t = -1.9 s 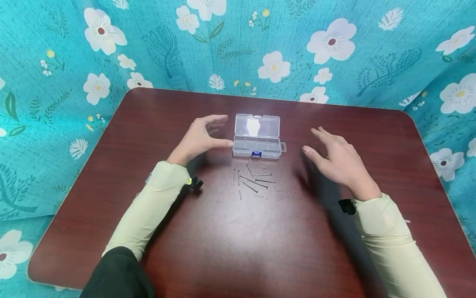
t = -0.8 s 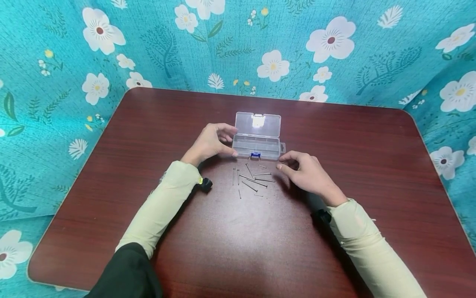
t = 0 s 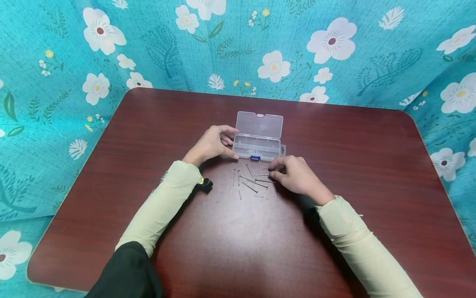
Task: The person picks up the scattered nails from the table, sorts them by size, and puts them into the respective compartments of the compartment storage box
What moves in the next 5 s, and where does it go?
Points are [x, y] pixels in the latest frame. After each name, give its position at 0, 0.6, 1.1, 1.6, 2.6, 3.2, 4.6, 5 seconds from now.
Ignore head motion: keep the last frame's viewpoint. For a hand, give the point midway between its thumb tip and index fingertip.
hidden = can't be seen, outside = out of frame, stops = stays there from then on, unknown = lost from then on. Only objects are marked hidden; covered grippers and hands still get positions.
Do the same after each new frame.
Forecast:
medium steel nail: [263, 175] [261, 175] [262, 173] [264, 169] [264, 149] [264, 144] [266, 145] [269, 147]
right hand: [274, 171] [273, 175] [274, 174] [274, 169] [274, 149] [273, 141] [277, 144] [281, 146]

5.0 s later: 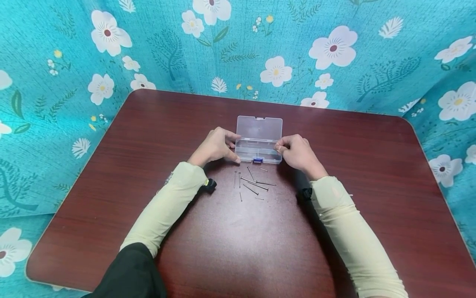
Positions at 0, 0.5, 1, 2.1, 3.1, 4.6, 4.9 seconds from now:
long steel nail: [266, 183] [266, 183] [266, 183] [266, 183] [265, 179] [261, 143] [260, 145]
right hand: [282, 149] [282, 147] [282, 158] [277, 186] [281, 182] [274, 137] [271, 139]

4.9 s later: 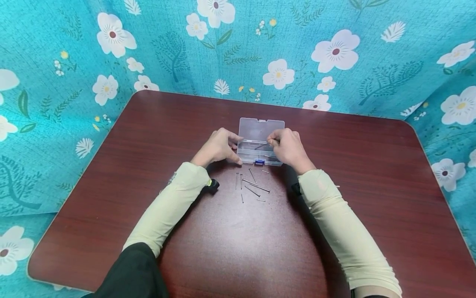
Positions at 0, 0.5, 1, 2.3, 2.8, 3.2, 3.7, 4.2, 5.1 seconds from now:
long steel nail: [260, 188] [260, 188] [260, 188] [258, 188] [258, 188] [258, 183] [258, 177] [258, 166] [262, 144]
right hand: [273, 141] [274, 142] [273, 151] [269, 189] [271, 193] [272, 188] [275, 177] [272, 165] [276, 141]

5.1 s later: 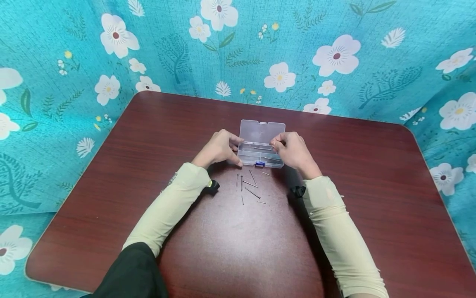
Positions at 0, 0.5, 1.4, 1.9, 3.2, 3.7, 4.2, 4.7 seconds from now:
medium steel nail: [250, 185] [250, 185] [250, 185] [250, 185] [250, 184] [256, 173] [270, 160] [272, 158]
right hand: [277, 144] [275, 144] [273, 151] [265, 172] [264, 184] [267, 173] [279, 157] [283, 155]

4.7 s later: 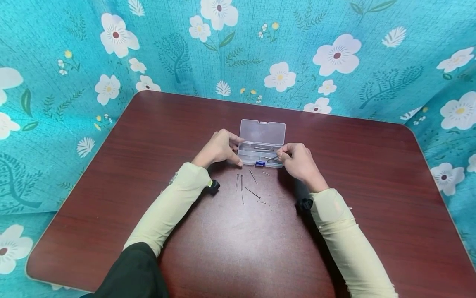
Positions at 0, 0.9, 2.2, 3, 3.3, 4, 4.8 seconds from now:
short steel nail: [253, 176] [253, 176] [251, 178] [252, 175] [257, 170] [265, 164] [273, 157]
right hand: [284, 154] [279, 161] [265, 186] [263, 181] [267, 174] [274, 162] [282, 155]

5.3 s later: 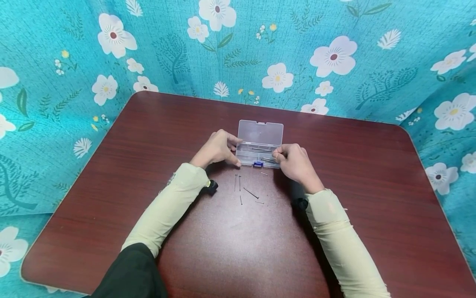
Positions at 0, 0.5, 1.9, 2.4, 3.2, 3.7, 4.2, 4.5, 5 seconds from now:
dark steel nail: [251, 193] [251, 193] [249, 192] [255, 182] [261, 167] [264, 161] [266, 157] stops
right hand: [279, 155] [271, 167] [264, 196] [263, 181] [270, 166] [273, 161] [274, 158] [278, 157] [280, 157]

